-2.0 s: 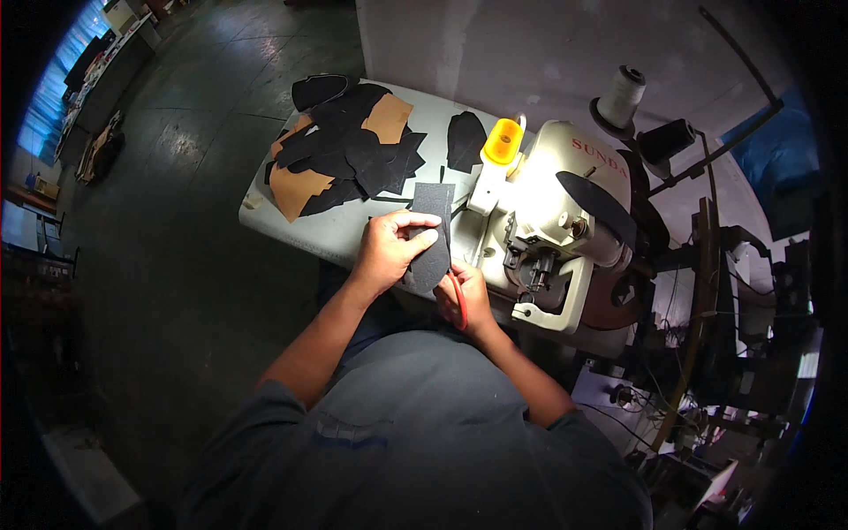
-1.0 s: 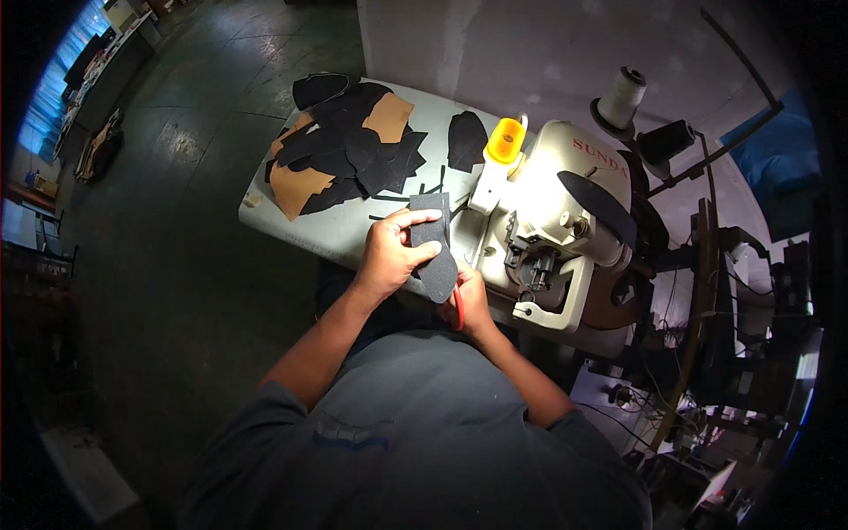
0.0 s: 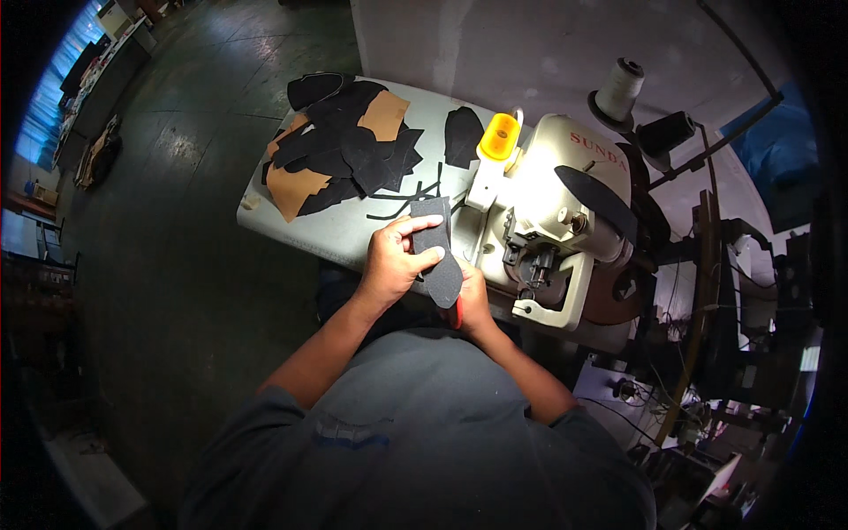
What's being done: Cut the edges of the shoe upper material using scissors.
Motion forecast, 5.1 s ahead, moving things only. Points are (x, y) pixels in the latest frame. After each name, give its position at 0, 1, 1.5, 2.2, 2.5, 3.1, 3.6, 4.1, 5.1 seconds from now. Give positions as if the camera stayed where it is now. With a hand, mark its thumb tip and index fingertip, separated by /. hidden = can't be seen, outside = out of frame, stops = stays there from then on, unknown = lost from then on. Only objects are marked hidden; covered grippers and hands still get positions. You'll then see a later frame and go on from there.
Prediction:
red-handled scissors: (457, 307) (459, 315) (461, 320) (443, 253) (436, 227) (430, 261) (441, 285) (437, 272) (446, 253)
black shoe upper piece: (436, 252) (437, 260) (441, 271) (439, 277) (421, 238) (376, 180) hidden hidden hidden
black shoe upper piece: (462, 135) (462, 135) (462, 135) (462, 135) (462, 135) (462, 135) (454, 134) (364, 135) (405, 247)
left hand: (442, 253)/(441, 222) (433, 235)/(434, 218) (439, 242)/(444, 224) (437, 254)/(441, 237) (419, 206)/(422, 193) (377, 193)/(378, 192) (453, 148)/(435, 136) (376, 162)/(348, 132) (416, 267)/(418, 233)
right hand: (428, 275)/(426, 259) (434, 273)/(427, 259) (433, 274)/(430, 257) (430, 272)/(428, 253) (417, 226)/(412, 220) (416, 268)/(428, 270) (424, 294)/(428, 298) (420, 279)/(428, 283) (424, 260)/(429, 256)

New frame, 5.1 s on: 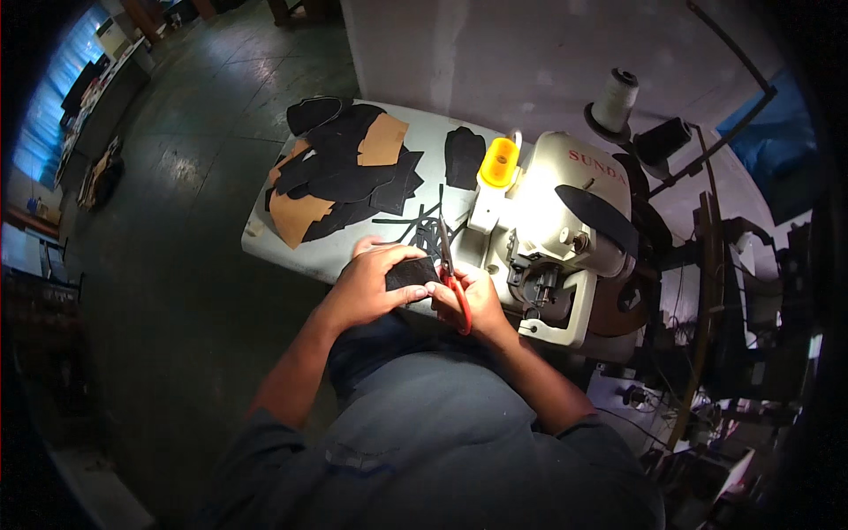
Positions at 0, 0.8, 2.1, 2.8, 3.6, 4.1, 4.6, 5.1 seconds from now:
red-handled scissors: (450, 276) (461, 306) (453, 302) (455, 300) (441, 273) (441, 262) (443, 261) (432, 296)
black shoe upper piece: (409, 274) (413, 255) (418, 259) (422, 262) (405, 265) (400, 269) (394, 278) (405, 286)
left hand: (421, 292)/(422, 258) (425, 254)/(422, 224) (433, 260)/(441, 208) (438, 266)/(445, 209) (425, 252)/(428, 207) (406, 280)/(421, 231) (400, 294)/(419, 311) (403, 284)/(420, 284)
right hand: (428, 284)/(434, 280) (440, 311)/(436, 307) (434, 300)/(435, 313) (435, 296)/(438, 307) (419, 268)/(423, 278) (418, 270)/(419, 262) (421, 269)/(418, 250) (419, 288)/(428, 237)

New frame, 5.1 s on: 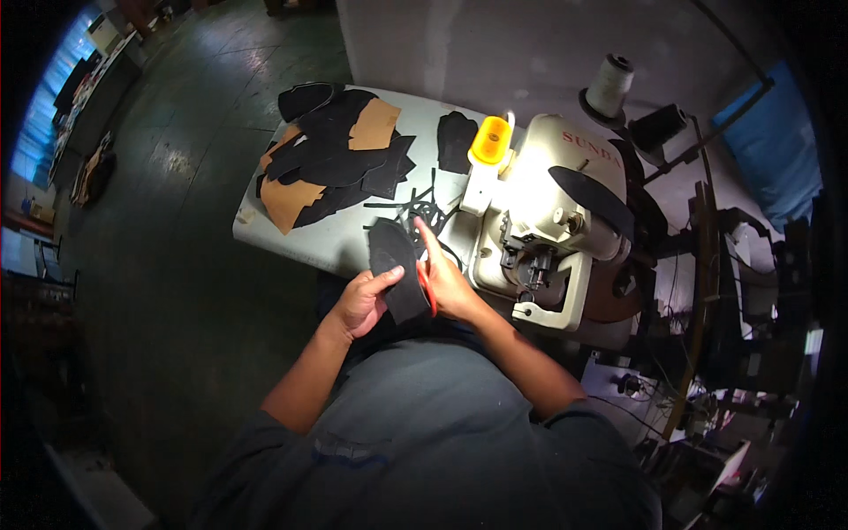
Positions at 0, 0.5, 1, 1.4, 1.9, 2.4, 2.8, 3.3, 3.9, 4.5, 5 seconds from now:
red-handled scissors: (425, 281) (429, 269) (436, 265) (421, 253) (420, 248) (418, 255) (422, 260) (404, 267) (427, 275) (438, 291) (438, 292)
black shoe upper piece: (398, 269) (373, 269) (362, 270) (346, 265) (339, 268) (335, 280) (339, 283) (329, 293) (360, 271) (394, 289) (400, 290)
left hand: (395, 268)/(412, 268) (378, 281)/(389, 293) (378, 294)/(391, 292) (357, 292)/(369, 280) (348, 287)/(357, 282) (346, 286)/(350, 289) (347, 292)/(353, 293) (335, 307)/(344, 300) (358, 291)/(379, 297) (389, 307)/(412, 281) (377, 312)/(371, 305)
right hand: (412, 272)/(421, 221) (404, 299)/(413, 225) (418, 305)/(396, 272) (493, 353)/(483, 330) (521, 370)/(516, 356) (520, 350)/(517, 341) (472, 330)/(461, 322) (430, 286)/(401, 266) (445, 273)/(405, 267) (426, 309)/(419, 262) (445, 312)/(408, 272)

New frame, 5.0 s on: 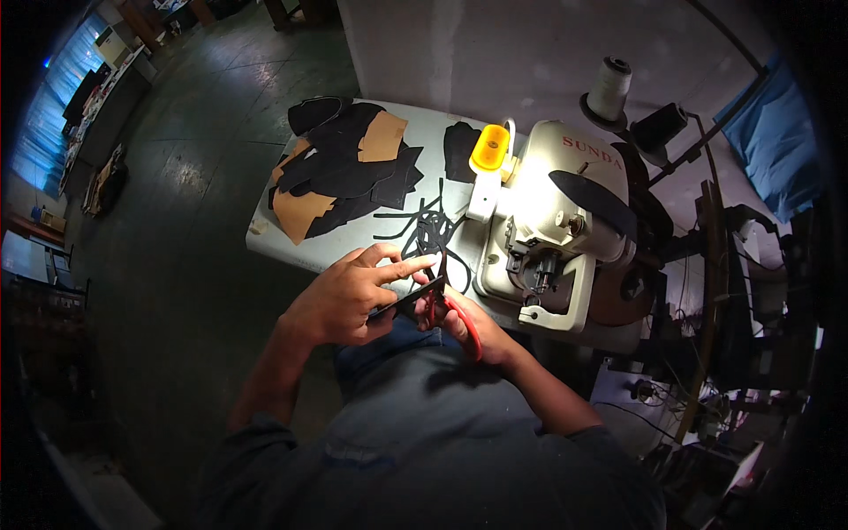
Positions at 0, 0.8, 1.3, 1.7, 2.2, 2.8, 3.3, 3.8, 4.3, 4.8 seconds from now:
black shoe upper piece: (408, 297) (391, 221) (396, 206) (400, 209) (407, 209) (408, 210) (410, 211) (412, 209) (423, 222) (412, 214)
left hand: (386, 318)/(380, 311) (395, 239)/(393, 228) (404, 243)/(401, 215) (416, 247)/(408, 216) (421, 254)/(413, 222) (422, 255)/(414, 224) (424, 255)/(417, 223) (425, 256)/(418, 220) (440, 264)/(431, 223) (431, 261)/(420, 222)
right hand: (452, 316)/(417, 279) (424, 312)/(429, 287) (432, 301)/(444, 282) (430, 306)/(422, 287) (429, 304)/(425, 284) (426, 304)/(423, 292) (428, 301)/(425, 299) (427, 298)/(428, 299) (432, 296)/(434, 299) (433, 300)/(446, 293)

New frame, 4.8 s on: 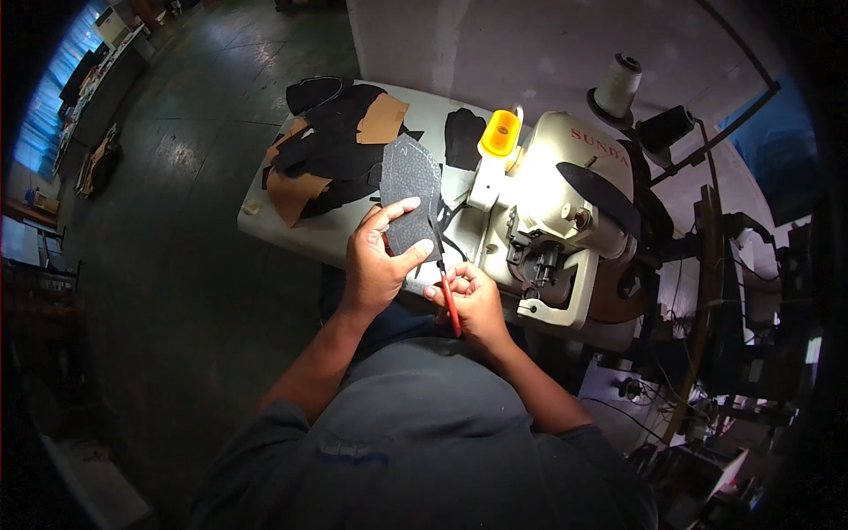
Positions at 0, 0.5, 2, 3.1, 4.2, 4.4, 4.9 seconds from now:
red-handled scissors: (445, 282) (442, 284) (459, 295) (458, 301) (459, 315) (459, 315) (463, 322)
black shoe upper piece: (411, 197) (409, 208) (429, 225) (424, 235) (434, 244) (434, 244) (434, 254)
left hand: (429, 247)/(419, 206) (418, 239)/(414, 211) (438, 256)/(428, 202) (432, 234)/(421, 201) (438, 244)/(427, 209) (438, 245)/(429, 209) (441, 255)/(435, 219)
right hand: (428, 288)/(442, 281) (426, 289)/(431, 298) (432, 285)/(440, 295) (433, 293)/(436, 296) (441, 282)/(435, 288) stops

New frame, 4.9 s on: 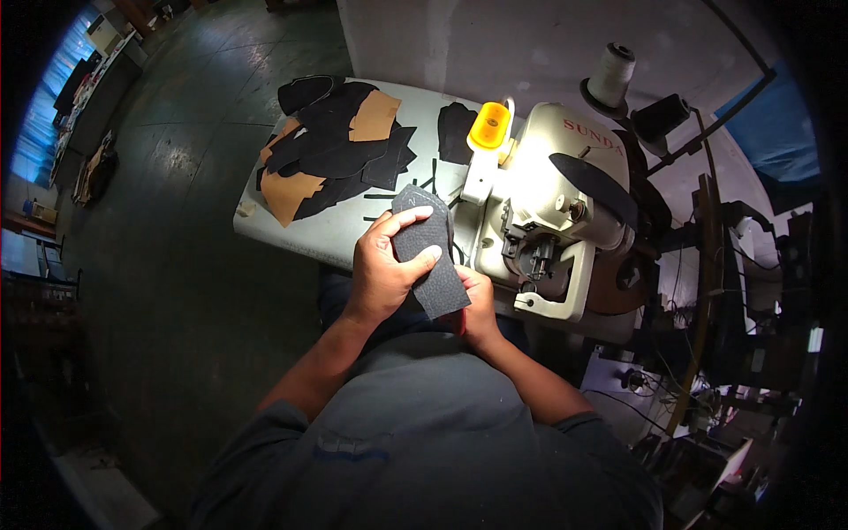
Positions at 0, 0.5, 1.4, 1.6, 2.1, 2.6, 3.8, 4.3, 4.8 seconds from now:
red-handled scissors: (461, 318) (450, 282) (447, 278) (448, 279) (448, 281) (448, 282) (450, 280) (451, 279) (448, 257)
black shoe upper piece: (429, 250) (418, 252) (404, 255) (401, 258) (399, 261) (397, 265) (397, 255) (406, 261) (404, 242)
left hand: (436, 251)/(429, 215) (425, 253)/(422, 216) (414, 262)/(419, 222) (411, 265)/(421, 226) (410, 269)/(425, 232) (406, 272)/(428, 237) (415, 237)/(419, 209) (430, 238)/(432, 236) (430, 217)/(432, 221)
right hand: (429, 284)/(432, 282) (432, 282)/(439, 290) (428, 282)/(440, 297) (428, 282)/(441, 297) (426, 284)/(437, 299) (427, 285)/(438, 299) (428, 280)/(439, 295) (431, 280)/(442, 295) (427, 260)/(437, 278)

